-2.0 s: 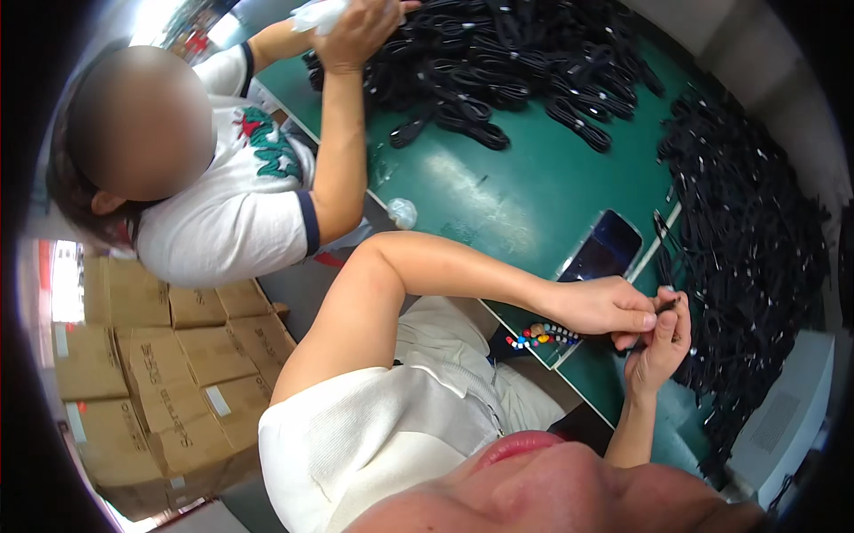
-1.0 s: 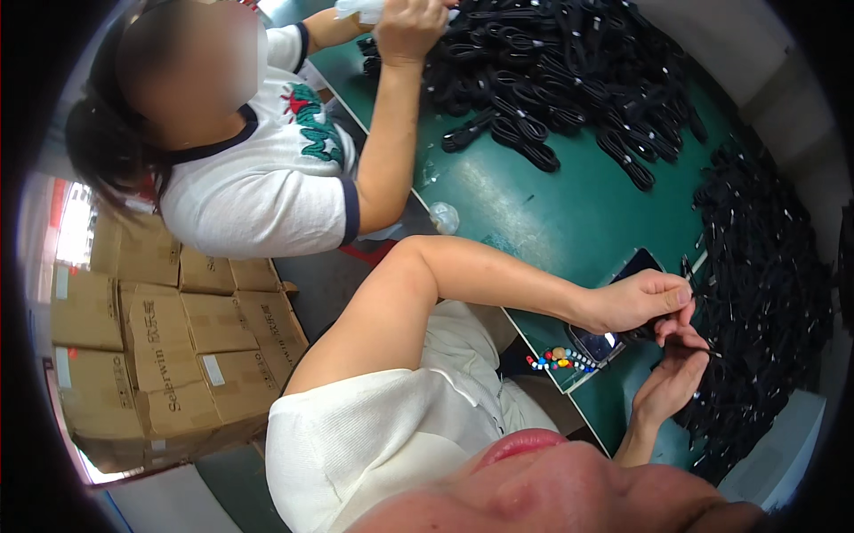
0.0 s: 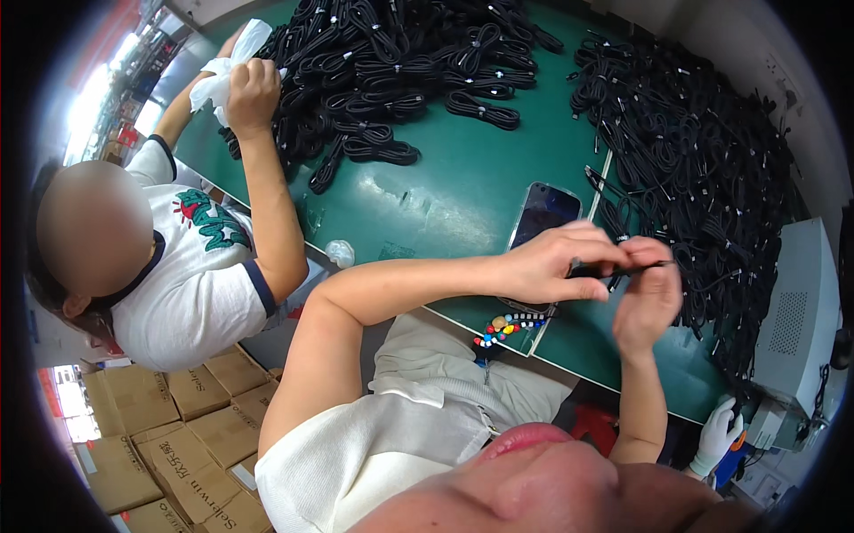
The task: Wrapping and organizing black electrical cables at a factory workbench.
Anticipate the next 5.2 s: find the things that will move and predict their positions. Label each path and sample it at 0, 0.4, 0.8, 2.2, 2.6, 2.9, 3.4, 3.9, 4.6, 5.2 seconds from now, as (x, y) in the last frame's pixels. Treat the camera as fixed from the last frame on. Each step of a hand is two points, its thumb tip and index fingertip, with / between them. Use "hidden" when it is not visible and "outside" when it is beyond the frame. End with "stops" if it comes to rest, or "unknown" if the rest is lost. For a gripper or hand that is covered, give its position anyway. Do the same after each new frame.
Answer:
coiled black cable: (587, 274) (449, 102) (453, 118) hidden hidden hidden hidden hidden hidden hidden
coiled black cable: hidden hidden hidden (498, 225) (577, 269) (570, 238) (530, 191) (538, 200) (503, 156) (512, 197)
left hand: (602, 296)/(624, 252) (506, 143)/(517, 113) (450, 124)/(447, 108) (501, 200)/(506, 187) (587, 247)/(592, 233) (582, 202)/(592, 205) (541, 150)/(547, 150) (542, 163)/(553, 164) (473, 167)/(446, 129) (497, 206)/(495, 188)
right hand: (658, 266)/(635, 256) (781, 268)/(774, 251) (740, 218)/(750, 198) (523, 202)/(528, 175) (600, 249)/(600, 237) (596, 209)/(587, 212) (602, 111)/(591, 115) (624, 81)/(600, 85) (540, 142)/(515, 156) (511, 172)/(507, 173)

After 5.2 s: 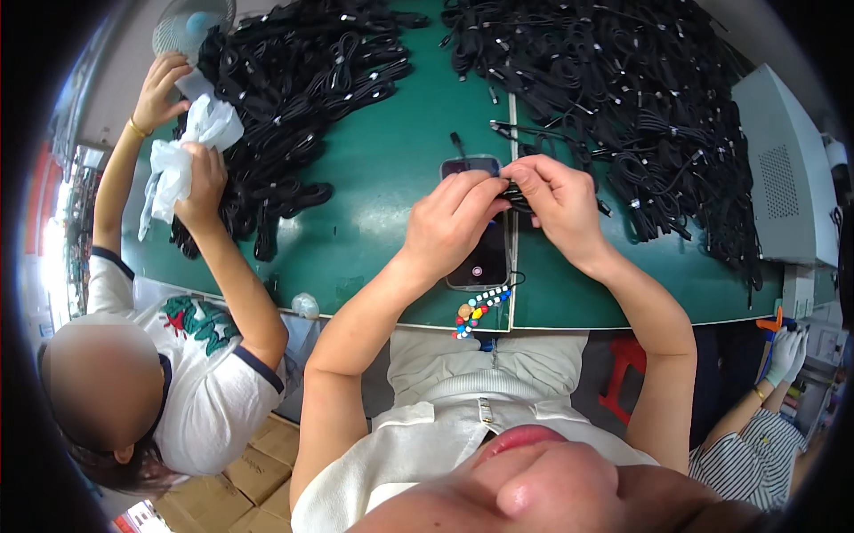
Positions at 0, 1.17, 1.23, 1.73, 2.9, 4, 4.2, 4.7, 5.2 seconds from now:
coiled black cable: (514, 196) hidden hidden (315, 410) (307, 410) (304, 416) (315, 416) (325, 422) (335, 428)
left hand: (498, 205)/(497, 187) (298, 402)/(289, 405) (299, 404)/(290, 408) (297, 416)/(289, 416) (140, 446)/(127, 431) (289, 400)/(293, 386) (289, 400)/(293, 386) (303, 400)/(316, 394) (314, 398)/(326, 391)
right hand: (513, 172)/(509, 173) (290, 407)/(298, 398) (291, 408)/(299, 399) (290, 399)/(300, 409) (267, 386)/(288, 416) (289, 414)/(265, 375) (283, 405)/(261, 377) (287, 391)/(284, 390) (295, 381)/(291, 391)

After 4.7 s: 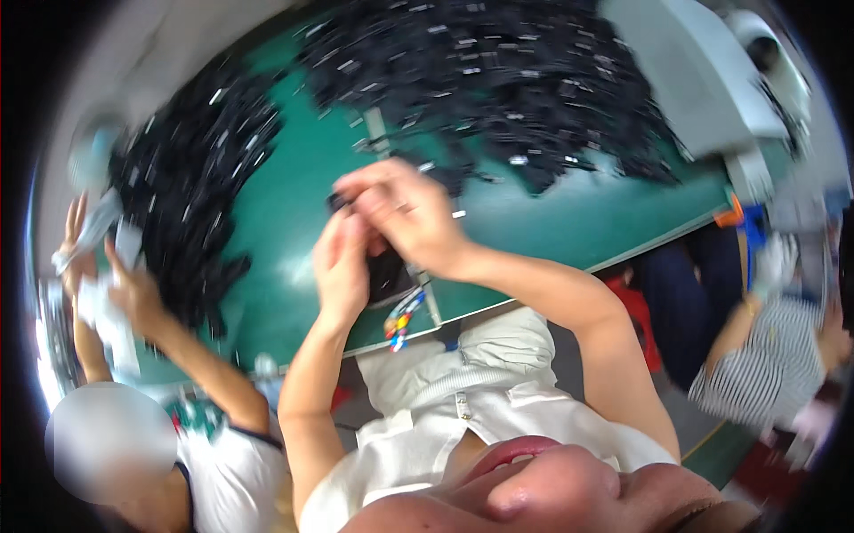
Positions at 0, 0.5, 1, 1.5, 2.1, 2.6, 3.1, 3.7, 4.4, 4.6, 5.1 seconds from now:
coiled black cable: (369, 260) (379, 276) (376, 288) (405, 236) (382, 271) (379, 282) hidden hidden hidden hidden hidden
coiled black cable: hidden (248, 234) (248, 234) (248, 234) (248, 234) (248, 234) (268, 235) hidden hidden hidden hidden
coiled black cable: hidden hidden hidden hidden hidden hidden hidden (349, 173) (348, 210) (349, 209) (358, 215)
left hand: (356, 216)/(373, 218) (378, 225)/(397, 225) (380, 229)/(396, 235) (382, 213)/(394, 195) (394, 236)/(412, 219) (378, 226)/(397, 212) (259, 225)/(265, 196) (381, 187)/(366, 157) (332, 181)/(363, 174) (332, 180)/(365, 183) (345, 188)/(382, 197)
right hand: (364, 197)/(350, 191) (388, 193)/(358, 198) (383, 205)/(368, 224) (403, 170)/(392, 174) (383, 204)/(371, 210) (378, 209)/(361, 214) (618, 51)/(615, 58) (350, 169)/(354, 147) (348, 173)/(356, 163) (348, 186)/(354, 177) (372, 103)/(369, 109)

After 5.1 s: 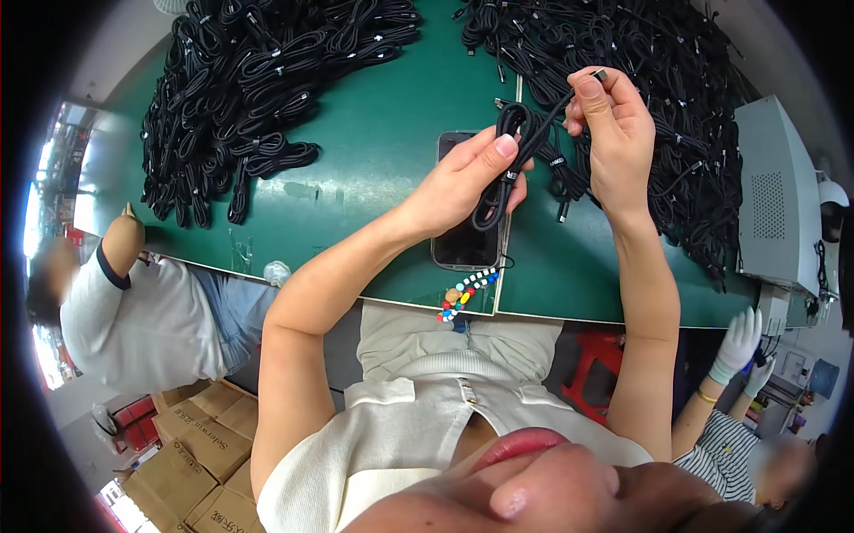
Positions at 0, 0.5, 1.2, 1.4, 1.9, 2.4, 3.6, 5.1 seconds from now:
coiled black cable: (502, 167) (479, 193) (418, 132) (420, 128) (513, 118) (492, 151) (495, 143) (477, 210)
left hand: (511, 134)/(528, 164) (501, 143)/(516, 162) (350, 67)/(378, 69) (347, 76)/(372, 72) (407, 63)/(383, 47) (503, 138)/(492, 124) (505, 139)/(488, 85) (513, 148)/(529, 167)
right hand: (586, 78)/(571, 79) (527, 116)/(512, 108) (453, 195)/(465, 128) (460, 175)/(470, 125) (581, 80)/(536, 101) (506, 119)/(514, 107) (503, 135)/(516, 127) (537, 123)/(503, 130)

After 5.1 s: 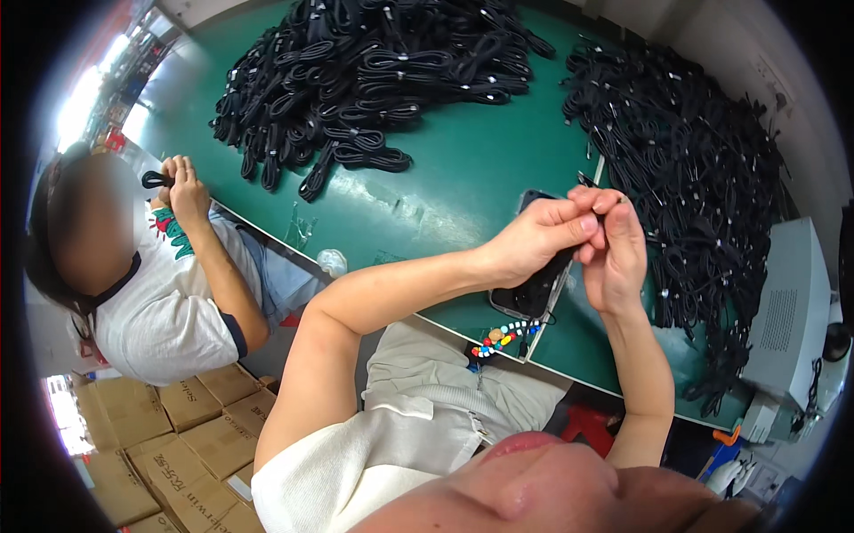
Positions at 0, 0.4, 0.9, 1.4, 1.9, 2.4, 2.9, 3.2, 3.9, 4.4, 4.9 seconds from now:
coiled black cable: hidden hidden hidden hidden hidden (615, 164) (611, 159) (619, 189) (618, 189) (607, 203) (610, 198)
left hand: (594, 220)/(601, 239) (563, 218)/(584, 211) (572, 203)/(583, 191) (422, 99)/(407, 67) (401, 96)/(401, 69) (632, 145)/(611, 129) (615, 137)/(623, 120) (629, 159)/(643, 144) (623, 171)/(627, 157) (612, 180)/(614, 164) (614, 171)/(640, 154)
right hand: (620, 206)/(590, 203) (593, 199)/(560, 197) (811, 266)/(798, 265) (721, 231)/(728, 224) (540, 192)/(543, 180) (647, 183)/(653, 156) (613, 191)/(636, 148) (649, 177)/(645, 158) (637, 184)/(644, 176) (632, 187)/(640, 182) (629, 178)/(625, 183)

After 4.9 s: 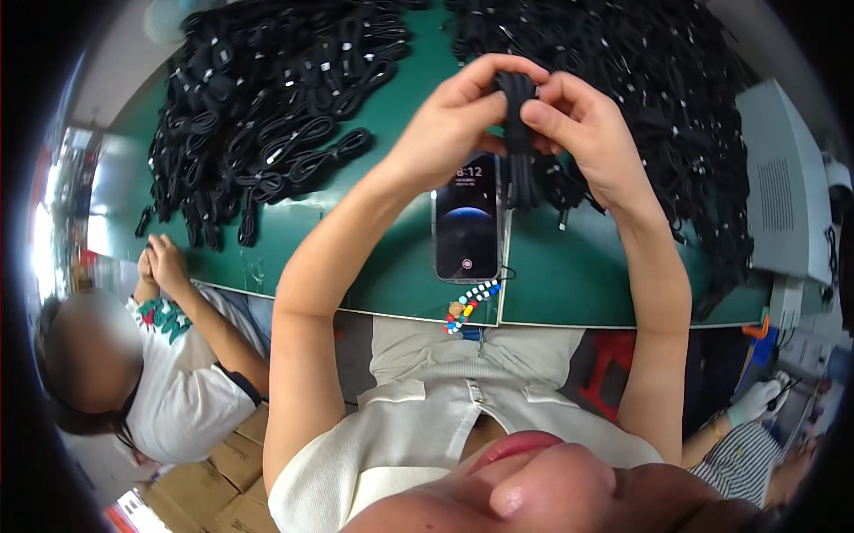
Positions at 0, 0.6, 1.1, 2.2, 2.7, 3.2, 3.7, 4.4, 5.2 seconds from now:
coiled black cable: (518, 137) (540, 190) (466, 95) (498, 81) (496, 83) (491, 90) (463, 66) (507, 183) (522, 179)
left hand: (511, 106)/(539, 75) (567, 142)/(566, 136) (400, 37)/(421, 48) (482, 61)/(491, 68) (486, 64)/(488, 71) (464, 53)/(477, 69) (421, 35)/(445, 43) (534, 118)/(561, 128) (545, 136)/(557, 122)
right hand: (528, 107)/(530, 114) (608, 67)/(594, 73) (494, 147)/(526, 117) (555, 96)/(563, 70) (536, 105)/(560, 90) (530, 122)/(553, 116) (578, 112)/(597, 116) (560, 102)/(552, 92) (556, 105)/(523, 103)

